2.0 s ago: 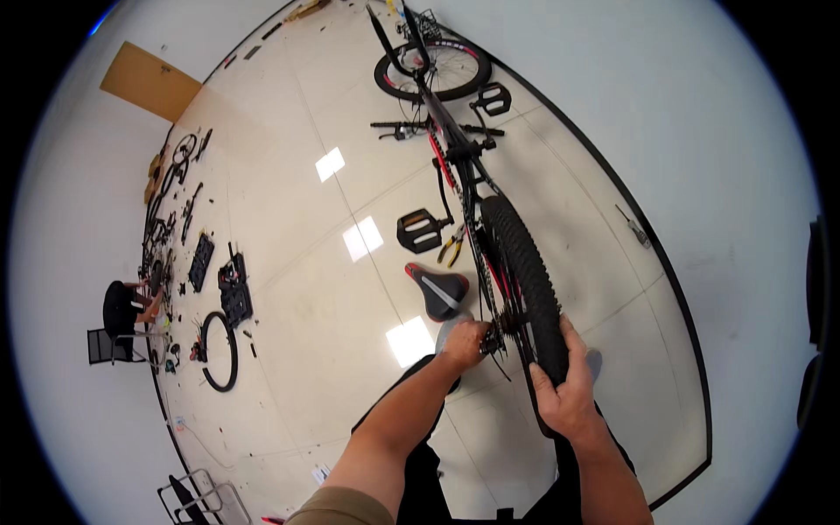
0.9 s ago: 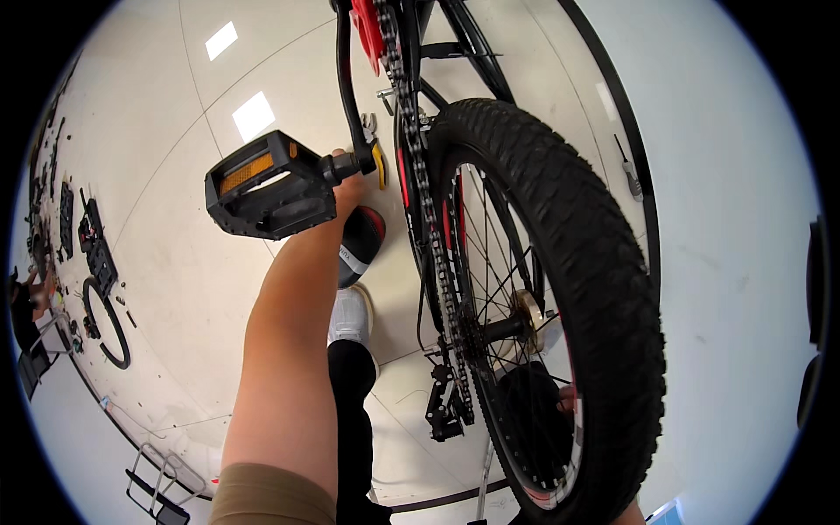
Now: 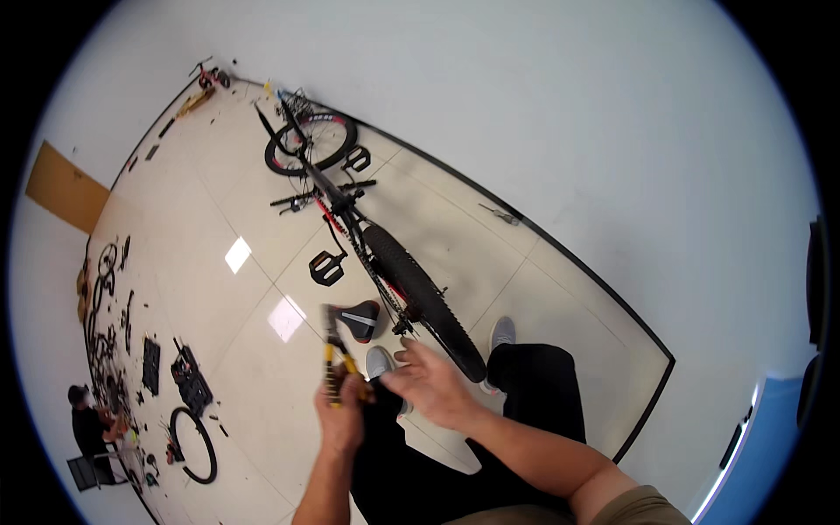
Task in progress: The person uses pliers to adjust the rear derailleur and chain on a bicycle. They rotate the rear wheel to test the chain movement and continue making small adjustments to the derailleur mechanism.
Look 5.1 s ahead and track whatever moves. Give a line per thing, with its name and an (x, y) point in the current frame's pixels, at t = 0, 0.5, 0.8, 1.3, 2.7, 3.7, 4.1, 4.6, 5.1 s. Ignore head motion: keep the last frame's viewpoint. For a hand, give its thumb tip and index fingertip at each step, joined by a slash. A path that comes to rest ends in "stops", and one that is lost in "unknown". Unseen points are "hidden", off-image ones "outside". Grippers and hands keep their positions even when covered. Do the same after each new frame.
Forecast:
yellow-handled pliers: (336, 354) (470, 448) (454, 428) (463, 287) (446, 246) (428, 257) (428, 261) stops
left hand: (355, 376)/(359, 373) (424, 424)/(420, 413) (391, 385)/(391, 377) (398, 312)/(385, 329) (361, 268)/(383, 268) (347, 263)/(373, 269) stops
right hand: (387, 376)/(397, 348) (464, 401)/(460, 392) (470, 386)/(466, 380) (494, 305)/(489, 297) (464, 285)/(452, 274) (463, 295)/(440, 283) (464, 294)/(443, 283) (468, 296)/(451, 294) (471, 295)/(448, 288)

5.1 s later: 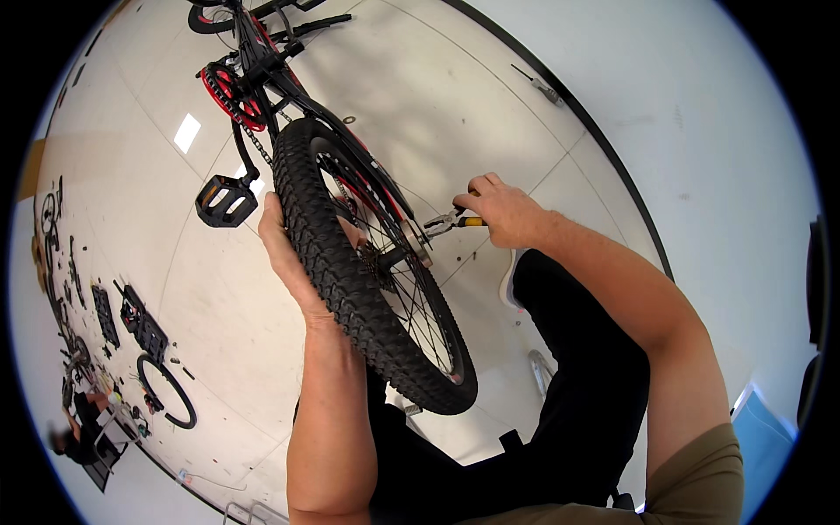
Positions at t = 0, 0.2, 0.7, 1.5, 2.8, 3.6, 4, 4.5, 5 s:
right hand: (499, 224)/(462, 204) (497, 218)/(460, 199) (497, 214)/(461, 200) (501, 224)/(470, 213) (494, 219)/(464, 199) (490, 222)/(464, 200) (488, 218)/(467, 204) (499, 214)/(467, 202) (483, 218)/(461, 200)

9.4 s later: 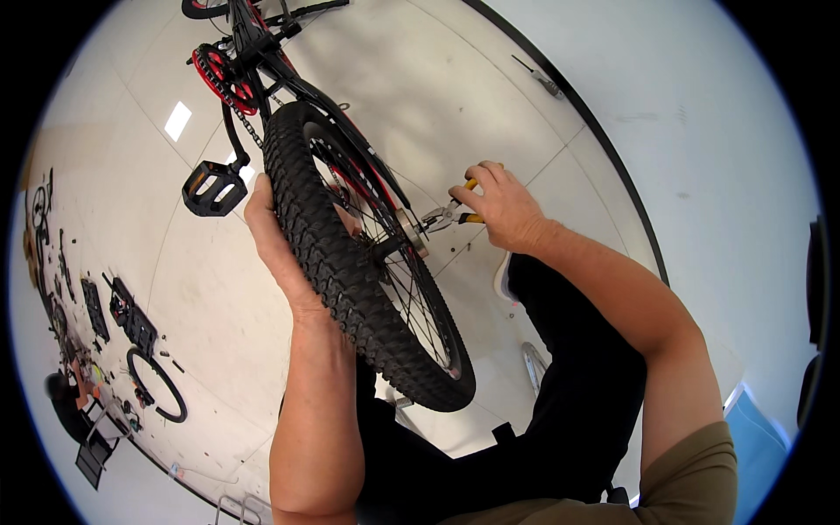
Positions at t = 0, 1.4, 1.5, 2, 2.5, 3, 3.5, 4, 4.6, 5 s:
yellow-handled pliers: (454, 210) (480, 196) (487, 195) (494, 222) (465, 210) (446, 219) (450, 207) (443, 225) (444, 228) (445, 220)
left hand: (259, 183)/(317, 188) (255, 179)/(318, 187) (256, 178)/(320, 185) (262, 157)/(334, 163) (260, 159)/(332, 163) (263, 159)/(339, 162) (275, 158)/(342, 166) (267, 159)/(344, 164) (271, 160)/(343, 166) (261, 160)/(334, 165)
right hand: (489, 211)/(460, 192) (500, 216)/(492, 207) (505, 217)/(498, 209) (496, 247)/(485, 238) (448, 228)/(447, 224) (427, 234)/(428, 231) (434, 218)/(435, 219) (428, 218)/(429, 229) (432, 217)/(429, 231) (436, 217)/(430, 227)

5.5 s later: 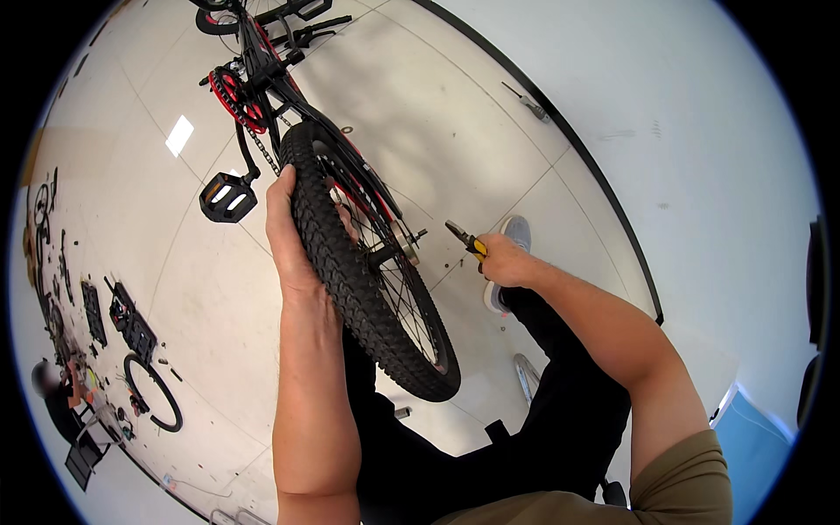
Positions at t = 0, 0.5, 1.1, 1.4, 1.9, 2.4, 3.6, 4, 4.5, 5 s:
yellow-handled pliers: (474, 244) (441, 264) (432, 254) (430, 250) (430, 253) (431, 249) (433, 250) (435, 253) (461, 252) (521, 311)
left hand: (282, 168)/(340, 180) (282, 167)/(339, 178) (280, 162)/(337, 174) (276, 164)/(332, 175) (276, 164)/(333, 172) (277, 163)/(333, 174) (279, 162)/(336, 172) (280, 160)/(338, 172) (282, 162)/(337, 169) (292, 148)/(348, 143)
right hand: (486, 263)/(480, 255) (454, 282)/(441, 253) (436, 274)/(435, 258) (427, 267)/(435, 275) (433, 272)/(425, 240) (433, 275)/(436, 267) (435, 270)/(425, 242) (442, 274)/(435, 253) (465, 267)/(459, 258) (479, 351)/(514, 293)

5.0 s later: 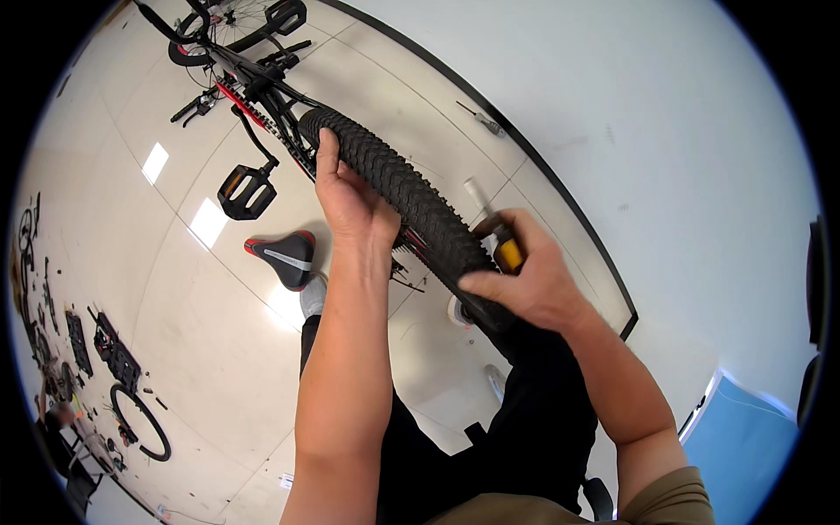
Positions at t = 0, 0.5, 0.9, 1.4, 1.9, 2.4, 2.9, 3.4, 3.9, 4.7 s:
yellow-handled pliers: (499, 234) (483, 231) (501, 214) (502, 193) (530, 193) (510, 325) (435, 281) (436, 264) (413, 267) (404, 267)
black and red bicycle: (322, 131) (313, 140) (291, 169) (290, 186) (295, 189) (296, 191) (296, 191) (296, 191) (301, 194) (299, 201)
left hand: (324, 131)/(365, 129) (314, 147)/(341, 154) (279, 185)/(294, 182) (270, 238)/(284, 230) (459, 371)/(449, 345) (437, 343)/(432, 327) (447, 342)/(444, 329) (475, 326)/(469, 319) (475, 320)/(466, 310) (466, 319)/(465, 309)
right hand: (474, 266)/(491, 226) (467, 265)/(477, 213) (481, 245)/(486, 201) (494, 223)/(492, 187) (512, 225)/(532, 173) (496, 341)/(495, 334) (434, 299)/(436, 291) (432, 276)/(430, 272) (408, 278)/(406, 263) (399, 278)/(398, 261)

